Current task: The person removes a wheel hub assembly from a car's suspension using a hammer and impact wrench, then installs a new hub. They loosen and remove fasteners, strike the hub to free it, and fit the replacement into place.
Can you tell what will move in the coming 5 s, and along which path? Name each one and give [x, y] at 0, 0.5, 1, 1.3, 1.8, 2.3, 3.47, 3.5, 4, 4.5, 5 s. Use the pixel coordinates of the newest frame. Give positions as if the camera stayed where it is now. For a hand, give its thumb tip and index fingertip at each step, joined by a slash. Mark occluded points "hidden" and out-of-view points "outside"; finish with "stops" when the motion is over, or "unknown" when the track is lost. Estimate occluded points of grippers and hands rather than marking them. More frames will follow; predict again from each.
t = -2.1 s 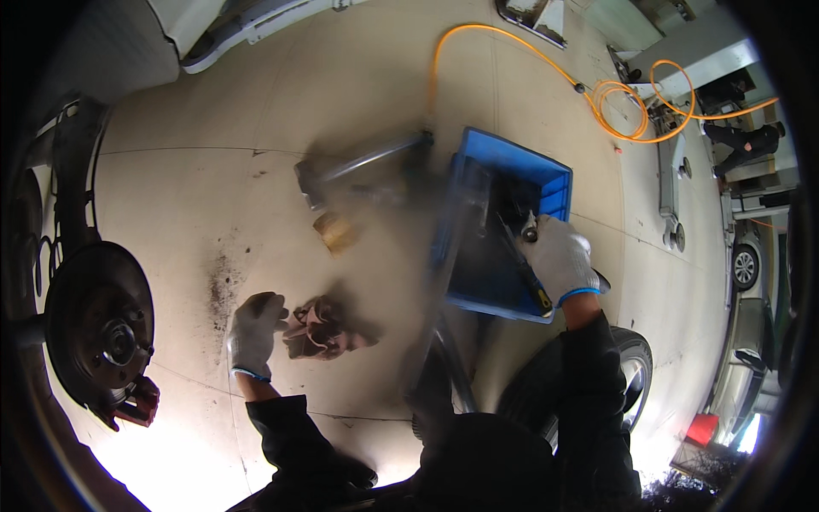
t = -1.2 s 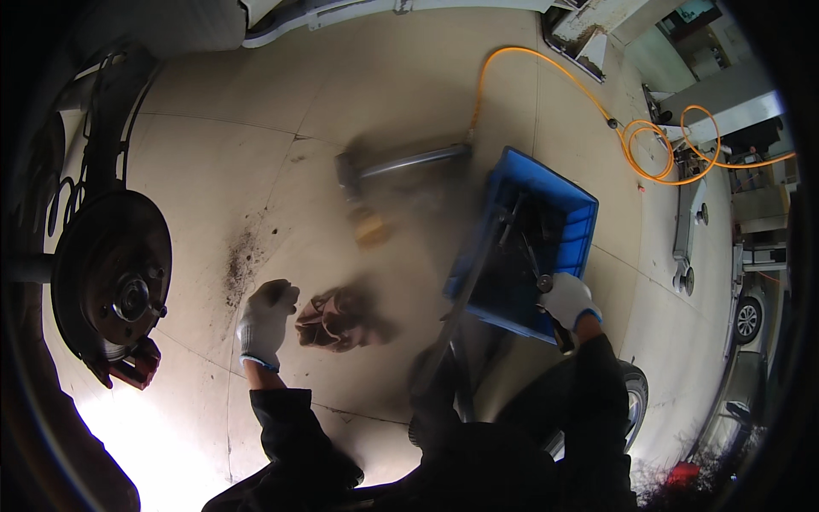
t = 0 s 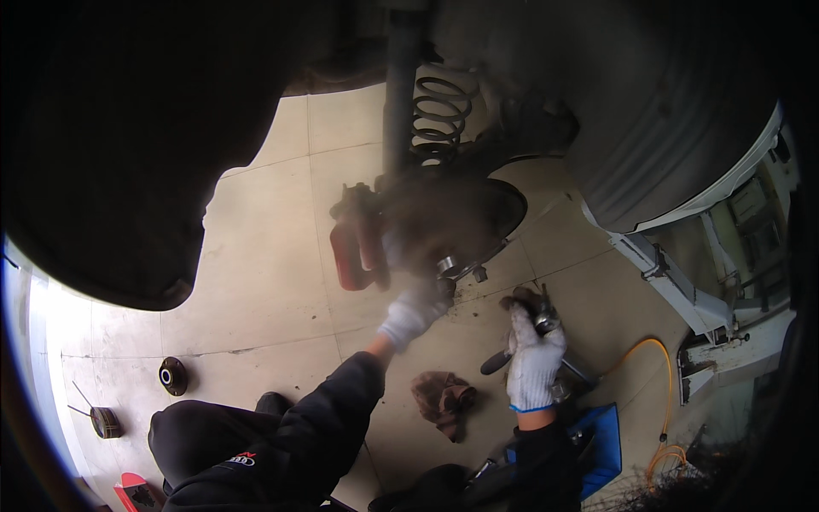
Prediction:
ratchet wrench with black grip and bit socket: [526, 338] [497, 344] [485, 330] [477, 328] [481, 311] [481, 307] [515, 278] [515, 278] [508, 287] stops
long screwdriver with black and yellow handle: [471, 265] [472, 268] [465, 273] [461, 273] stops
left hand: [454, 296]/[447, 291] [433, 295]/[418, 292] [420, 301]/[410, 291] [398, 298]/[399, 286] [402, 296]/[382, 281] [411, 283]/[390, 293] [397, 283]/[391, 294] [397, 283]/[391, 294] [394, 279]/[396, 290] stops
right hand: [510, 311]/[518, 300] [469, 334]/[474, 332] [455, 319]/[468, 324] [446, 318]/[459, 324] [453, 303]/[464, 300] [452, 300]/[466, 293] [487, 279]/[499, 268] [488, 278]/[499, 268] [484, 286]/[493, 283] [485, 284]/[491, 282] [488, 283]/[497, 279]

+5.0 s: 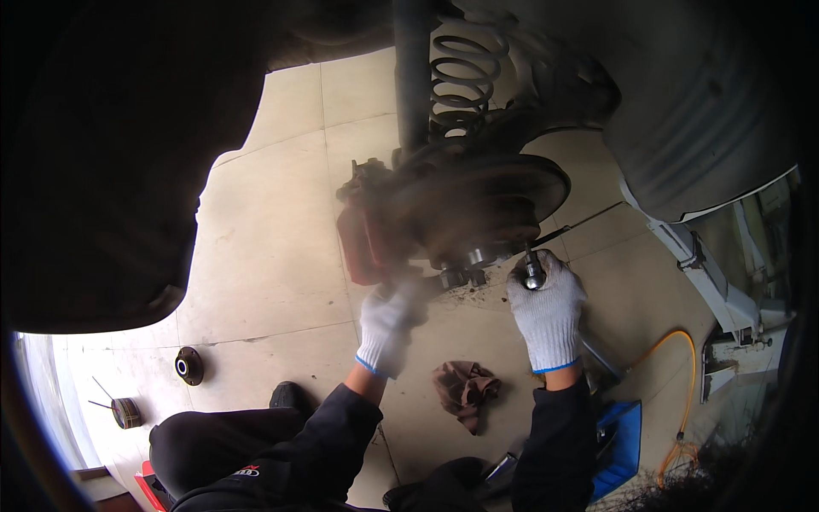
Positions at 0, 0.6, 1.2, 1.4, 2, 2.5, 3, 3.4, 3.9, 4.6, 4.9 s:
ratchet wrench with black grip and bit socket: [540, 276] [541, 278] [541, 274] [539, 273] [547, 275] [545, 275] [542, 277] [549, 271] [563, 277] [573, 265] [584, 267]
long screwdriver with black and yellow handle: [484, 262] [468, 269] [452, 270] [440, 278] [403, 328] [476, 232] [456, 265] [414, 260] [429, 270] stops
left hand: [410, 272]/[415, 277] [381, 284]/[390, 288] [401, 314]/[390, 291] [396, 320]/[384, 293] [341, 354]/[340, 301] [501, 237]/[504, 198] [417, 256]/[410, 222] [380, 299]/[343, 273] [392, 289]/[359, 238] [389, 292]/[356, 250] [386, 301]/[353, 257]
right hand: [521, 274]/[530, 269] [518, 272]/[531, 267] [520, 270]/[532, 268] [518, 267]/[529, 267] [511, 268]/[522, 268] [504, 269]/[513, 269] [500, 272]/[512, 271] [498, 262]/[518, 260] [496, 268]/[521, 260] [510, 275]/[527, 258] [523, 282]/[529, 264]

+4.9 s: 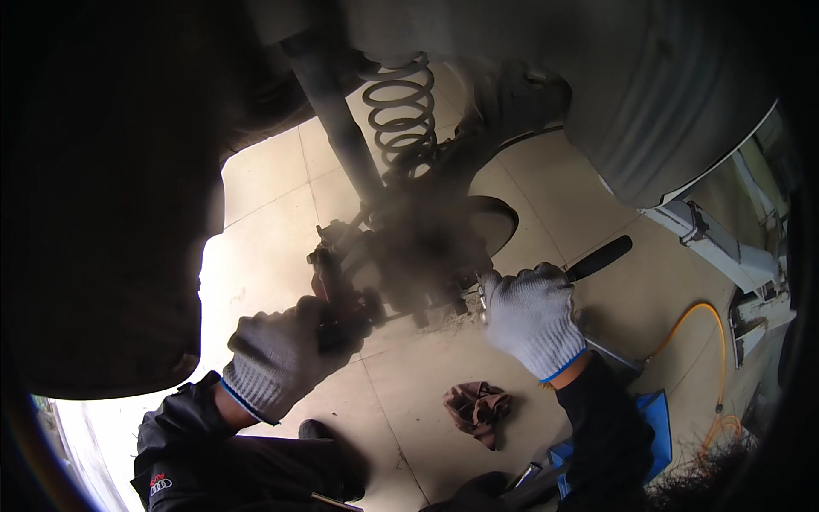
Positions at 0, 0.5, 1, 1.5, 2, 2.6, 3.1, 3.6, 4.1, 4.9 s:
ratchet wrench with black grip and bit socket: [558, 279] [558, 285] [555, 282] [559, 284] [563, 284] [561, 280] [567, 278] [557, 282] [558, 290] [554, 295]
left hand: [358, 348]/[322, 315] [364, 343]/[344, 306] [359, 343]/[331, 309] [351, 335]/[315, 290] [344, 332]/[314, 285] [495, 335]/[488, 315] [500, 325]/[475, 275] [536, 302]/[530, 296] [539, 295]/[536, 287] [534, 316]/[534, 301]
right hand: [497, 306]/[500, 288] [499, 293]/[504, 285] [499, 295]/[502, 286] [494, 286]/[504, 293] [496, 300]/[503, 288] [498, 289]/[502, 281] [502, 289]/[509, 274] [596, 250]/[605, 241] [588, 271]/[597, 255] [581, 280]/[585, 263]

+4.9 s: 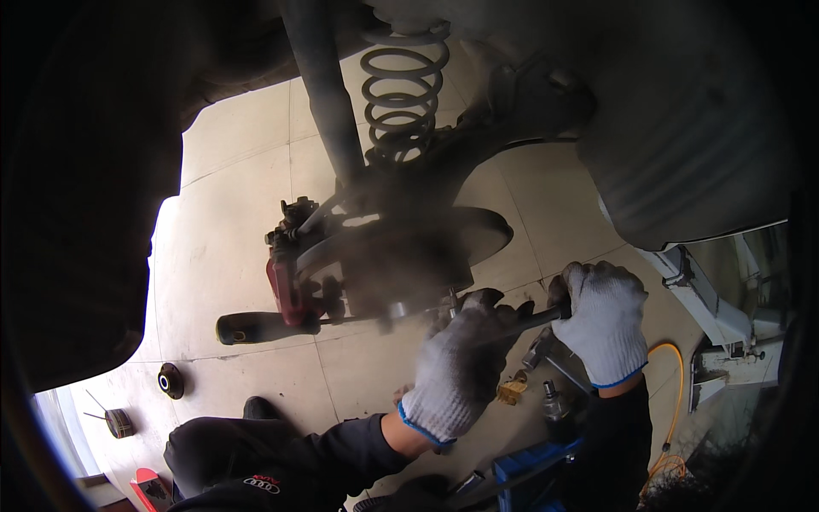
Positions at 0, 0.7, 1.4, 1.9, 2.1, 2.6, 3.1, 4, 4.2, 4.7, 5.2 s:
ratchet wrench with black grip and bit socket: [531, 321] [523, 325] [517, 323] [522, 339] [563, 426] hidden hidden hidden hidden hidden hidden
long screwdriver with black and yellow handle: [340, 320] [340, 320] [340, 320] [340, 320] [340, 320] [354, 319] [429, 459] hidden hidden hidden hidden
steel wheel bolt: [434, 317] [434, 317] [434, 317] [434, 317] [434, 317] [434, 317] [434, 317] [434, 317] [434, 317] [433, 299] [436, 303]
left hand: [506, 342]/[509, 325] [495, 343]/[503, 321] [493, 346]/[497, 316] [507, 357]/[504, 325] [532, 428]/[527, 390] [290, 347]/[262, 322] [368, 464]/[348, 445] [382, 322]/[397, 325] [425, 432]/[407, 440] [398, 486]/[379, 466] [392, 491]/[382, 471]
right hand: [562, 309]/[571, 293] [544, 302]/[558, 296] [525, 305]/[544, 294] [546, 316]/[561, 308] [595, 421]/[606, 420] [545, 481]/[549, 484] [488, 497]/[491, 488] [514, 468]/[518, 457] [472, 335]/[445, 339] [424, 300]/[425, 295] [435, 299]/[429, 295]

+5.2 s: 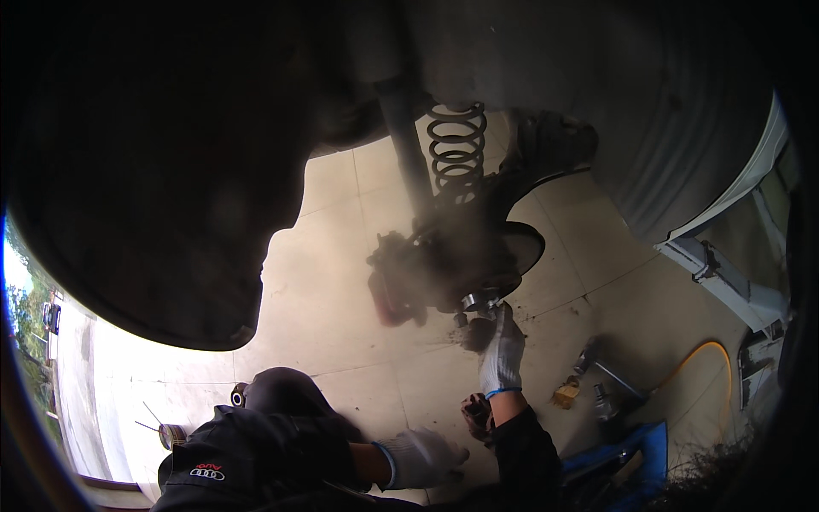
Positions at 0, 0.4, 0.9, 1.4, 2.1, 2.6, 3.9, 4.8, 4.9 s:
left hand: [459, 475]/[451, 460] [450, 486]/[446, 471] [444, 495]/[443, 473] [442, 498]/[441, 478] [433, 496]/[435, 479] [431, 499]/[435, 477] stops
right hand: [495, 310]/[489, 309] [506, 308]/[499, 307] [511, 304]/[506, 304] [496, 307]/[492, 306] [477, 321]/[466, 321] [468, 308]/[454, 323] [464, 311]/[443, 324] [459, 315]/[437, 330] [460, 315]/[436, 331]

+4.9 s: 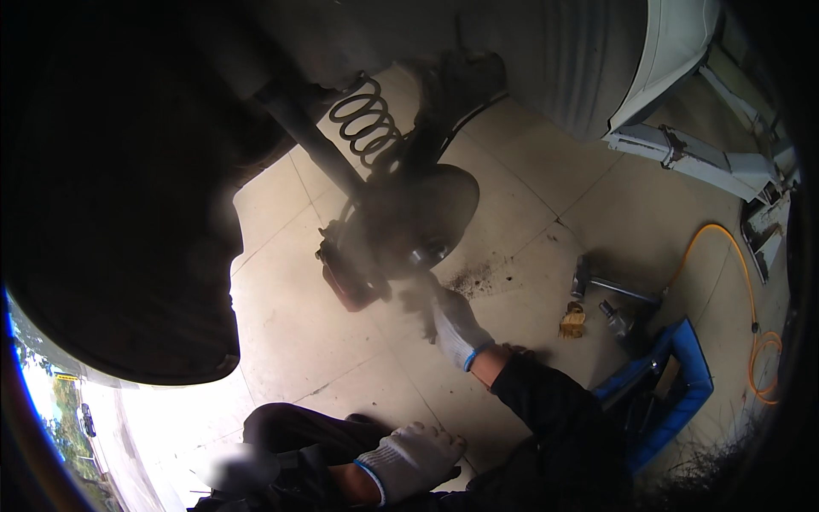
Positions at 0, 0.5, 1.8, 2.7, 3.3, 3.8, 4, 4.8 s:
steel wheel bolt: [420, 280] [414, 280] [402, 270] hidden hidden hidden hidden hidden
left hand: [456, 473]/[458, 443] [454, 472]/[450, 446] [452, 472]/[456, 441] [475, 442]/[469, 415] [562, 444]/[547, 432] [557, 438]/[542, 426] [559, 437]/[546, 423] [566, 435]/[553, 419]
right hand: [421, 276]/[406, 299] [419, 273]/[404, 302] [408, 269]/[393, 298] [649, 414]/[651, 413] [630, 409]/[638, 412] [661, 377]/[662, 377] [659, 364]/[659, 365] [660, 375]/[667, 365]

